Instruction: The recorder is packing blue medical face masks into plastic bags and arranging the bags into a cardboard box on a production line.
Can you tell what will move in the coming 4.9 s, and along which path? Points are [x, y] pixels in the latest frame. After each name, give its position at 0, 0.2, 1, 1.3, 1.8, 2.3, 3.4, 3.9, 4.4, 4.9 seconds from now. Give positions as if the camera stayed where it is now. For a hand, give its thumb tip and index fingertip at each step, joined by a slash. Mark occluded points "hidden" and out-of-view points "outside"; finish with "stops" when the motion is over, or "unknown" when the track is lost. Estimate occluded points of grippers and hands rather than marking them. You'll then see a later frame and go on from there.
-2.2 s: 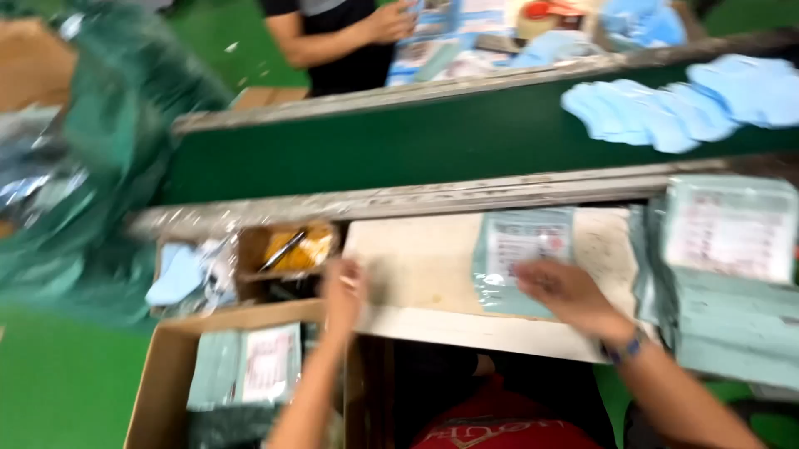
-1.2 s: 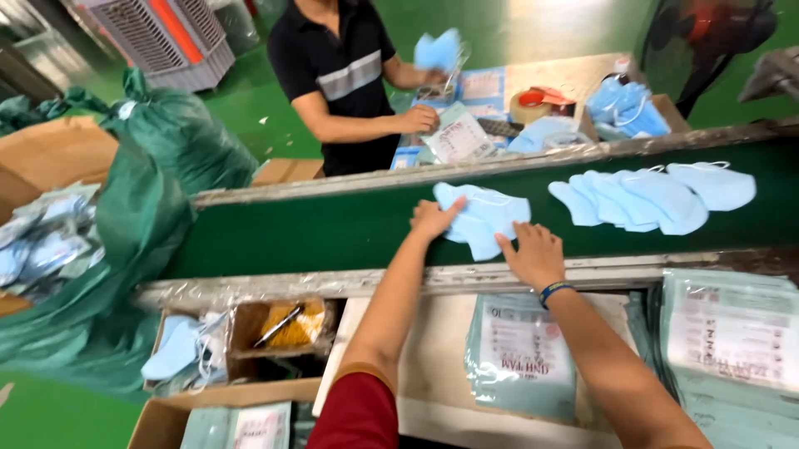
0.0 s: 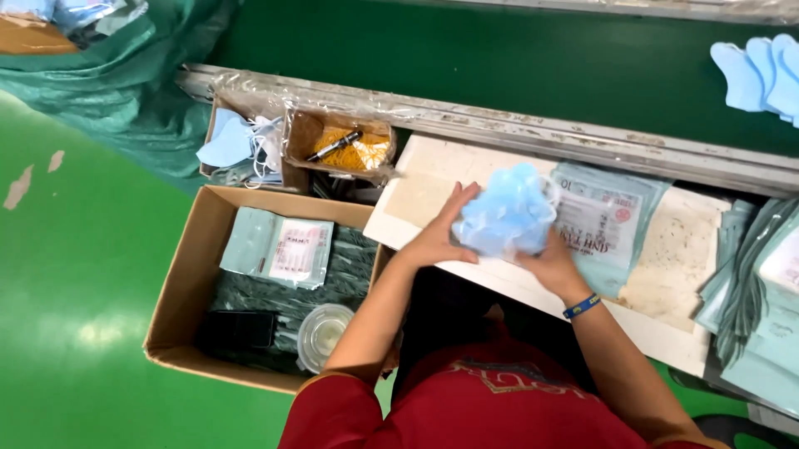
stack of blue face masks: [506, 212] [495, 222] [503, 279] [521, 254] [483, 255] [545, 343] [537, 250] [546, 219] [549, 227] [564, 218]
printed plastic mask bag: [597, 224] [597, 224] [597, 224] [597, 224] [600, 209] [602, 223] [612, 250] [616, 219] [620, 226] [594, 215]
left hand: [478, 260]/[475, 184] [488, 264]/[478, 181] [491, 272]/[495, 230] [489, 271]/[493, 244] [459, 255]/[469, 238] [527, 335]/[546, 323] [529, 253]/[531, 245] [532, 235]/[536, 221] [538, 237]/[533, 221] [537, 252]/[544, 243]
right hand: [519, 237]/[525, 216] [504, 252]/[504, 230] [511, 269]/[519, 245] [511, 252]/[506, 238] [590, 285]/[584, 269] [585, 282]/[587, 273] [535, 261]/[545, 232] [534, 258]/[546, 223] [531, 264]/[537, 237] [536, 275]/[545, 234]

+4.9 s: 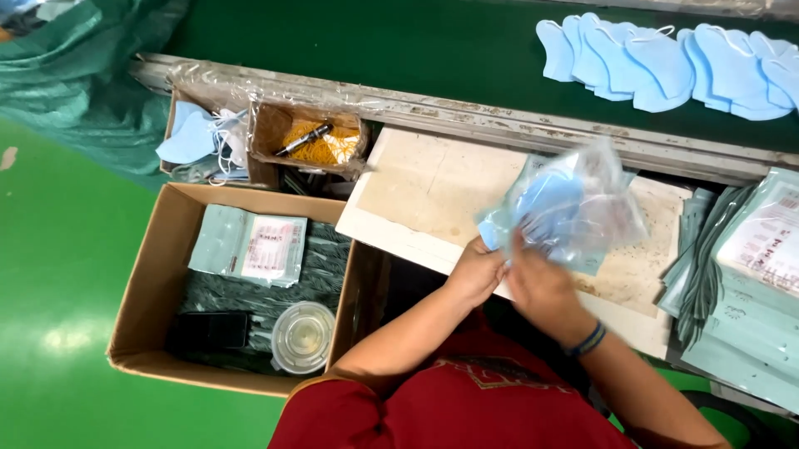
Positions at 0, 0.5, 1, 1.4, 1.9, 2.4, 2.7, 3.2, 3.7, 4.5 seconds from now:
stack of blue face masks: [539, 210] [551, 328] [530, 305] [550, 288] [537, 299] [537, 301] [534, 297] [526, 297] [399, 98] hidden
printed plastic mask bag: [568, 206] [550, 309] [531, 291] [548, 278] [544, 286] [541, 289] [541, 285] [526, 292] [394, 84] hidden
left hand: [514, 244]/[520, 235] [523, 314]/[535, 304] [527, 281]/[520, 271] [529, 290]/[530, 272] [519, 280]/[515, 271] [523, 280]/[511, 267] [529, 276]/[522, 268] [530, 281]/[525, 266] [309, 112]/[306, 106] [441, 219]/[434, 201]
right hand: [514, 267]/[522, 226] [538, 292]/[539, 252] [541, 281]/[555, 286] [562, 282]/[557, 269] [570, 282]/[565, 269] [567, 282]/[561, 273] [556, 286]/[552, 269] [557, 268]/[559, 253] [655, 220]/[644, 222] [621, 88]/[660, 69]

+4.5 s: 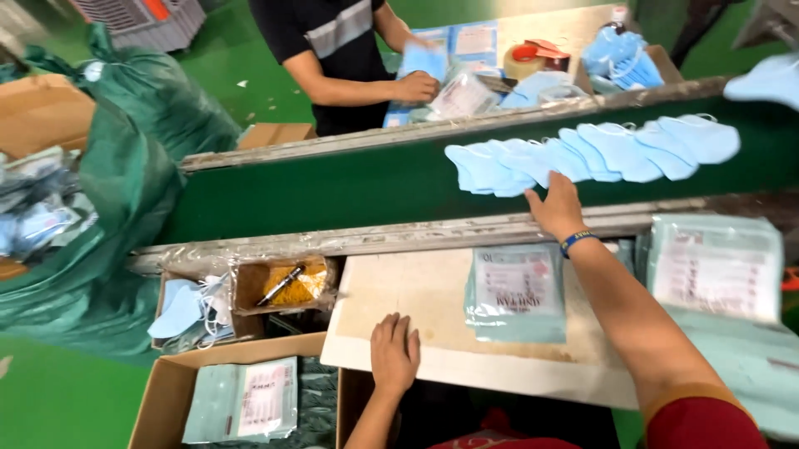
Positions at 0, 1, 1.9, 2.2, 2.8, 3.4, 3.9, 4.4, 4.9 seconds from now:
stack of blue face masks: [506, 166] [492, 200] [448, 339] [464, 312] [496, 377] [543, 409] [551, 413] [484, 347] [502, 321]
printed plastic mask bag: [516, 292] [516, 292] [516, 292] [516, 292] [522, 285] [525, 291] [519, 297] [519, 318] [526, 316]
left hand: [414, 334]/[404, 319] [495, 222]/[478, 185] [446, 352]/[432, 315] [446, 358]/[431, 303] [481, 376]/[489, 351] [539, 413]/[541, 373] [537, 409]/[547, 385] [474, 345]/[477, 329] [485, 336]/[494, 322]
right hand: [527, 192]/[550, 172] [528, 191]/[522, 181] [451, 353]/[450, 325] [456, 344]/[456, 319] [537, 340]/[542, 339] [546, 329]/[535, 314] [528, 339]/[505, 315] [512, 319]/[506, 312] [485, 349]/[482, 314]

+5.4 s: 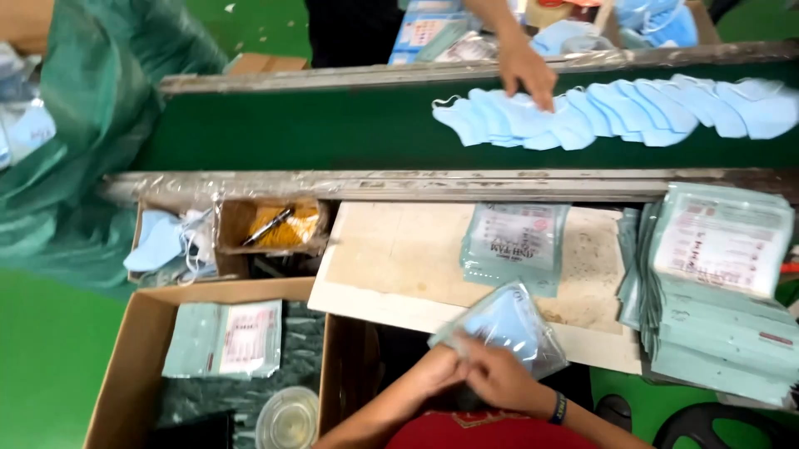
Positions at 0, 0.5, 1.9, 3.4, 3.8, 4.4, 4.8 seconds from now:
stack of blue face masks: [509, 327] [507, 373] [518, 383] [495, 375] outside hidden hidden
printed plastic mask bag: [502, 331] [508, 364] [518, 373] [498, 357] outside hidden hidden
stack of blue face masks: hidden [609, 126] [609, 126] [609, 126] [609, 126] [609, 126] [521, 131]
left hand: [478, 351]/[489, 352] [488, 344]/[485, 322] [502, 363]/[497, 357] [483, 368]/[482, 351] [176, 213]/[195, 210] [409, 293]/[407, 282] [414, 295]/[412, 288]
right hand: [474, 368]/[463, 324] [503, 351]/[496, 344] [514, 356]/[519, 351] [539, 335]/[537, 327] [648, 308]/[646, 304] [613, 358]/[629, 318] [514, 170]/[540, 134]

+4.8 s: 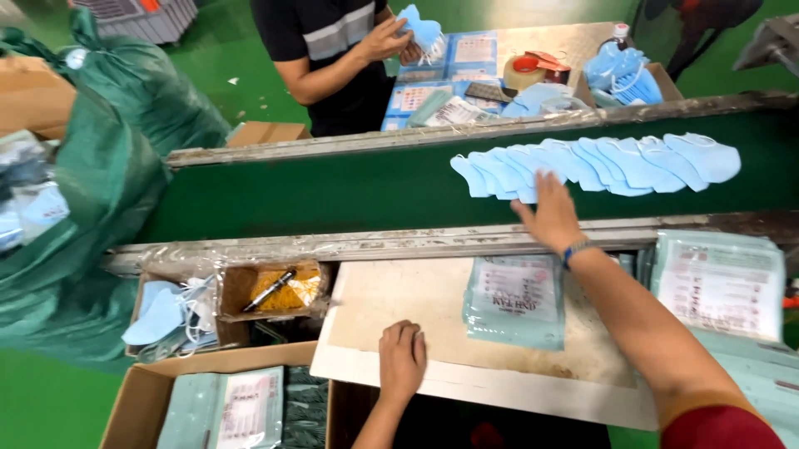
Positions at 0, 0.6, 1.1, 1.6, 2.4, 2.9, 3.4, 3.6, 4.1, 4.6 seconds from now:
stack of blue face masks: [514, 172] [470, 187] [455, 170] [449, 278] [468, 357] [473, 343] [469, 386] [502, 398] [504, 399] [454, 343]
printed plastic mask bag: [514, 301] [514, 301] [514, 301] [514, 301] [514, 301] [514, 301] [502, 289] [500, 293] [497, 303] [490, 321]
left hand: [421, 336]/[418, 329] [416, 319]/[411, 313] [459, 171]/[433, 167] [441, 299]/[438, 263] [467, 368]/[457, 328] [455, 396]/[449, 332] [463, 394]/[472, 339] [505, 405]/[507, 342] [506, 404]/[511, 380] [467, 340]/[464, 330]
right hand: [511, 209]/[533, 174] [493, 197]/[513, 175] [470, 189]/[478, 180] [483, 305]/[465, 267] [474, 372]/[476, 350] [474, 392]/[467, 371] [514, 342]/[510, 335] [513, 347]/[510, 337] [503, 320]/[489, 310] [475, 346]/[470, 324]

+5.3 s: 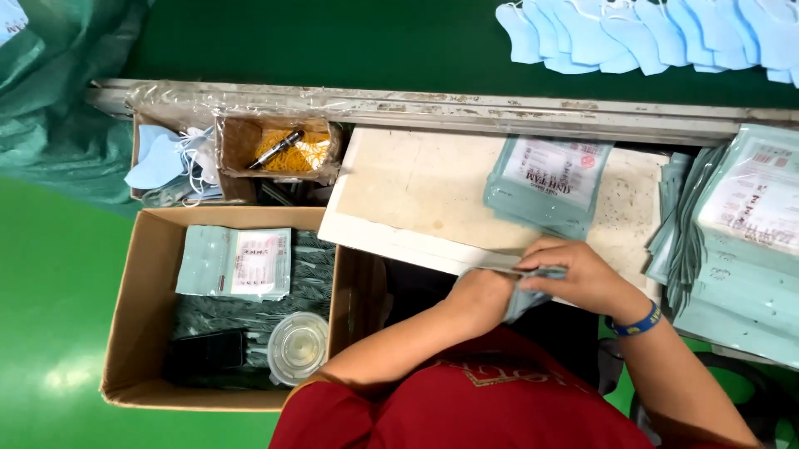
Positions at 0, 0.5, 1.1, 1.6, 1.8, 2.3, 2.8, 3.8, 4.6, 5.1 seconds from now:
stack of blue face masks: [524, 299] [535, 290] [535, 293] [532, 261] [470, 217] outside stops
printed plastic mask bag: [524, 284] [536, 275] [538, 283] [536, 251] [472, 211] outside stops
stack of blue face masks: [568, 34] [568, 34] [568, 34] [568, 34] [568, 34] [601, 13] [556, 17] [482, 232] [493, 220] [472, 278]
left hand: [503, 290]/[516, 280] [518, 268]/[510, 228] [509, 267]/[491, 261] [513, 240]/[512, 233] [409, 184]/[419, 187] [319, 112]/[319, 105] [548, 8]/outside [477, 254]/[474, 198] [479, 231]/[469, 209] [445, 277]/[461, 241]
right hand: [523, 284]/[512, 263] [537, 263]/[534, 257] [556, 258]/[561, 259] [554, 243]/[557, 235] [548, 195]/[551, 171] [594, 58]/[615, 52] [552, 55]/[574, 42] [498, 235]/[496, 201] [489, 238]/[487, 217] [499, 251]/[487, 226]

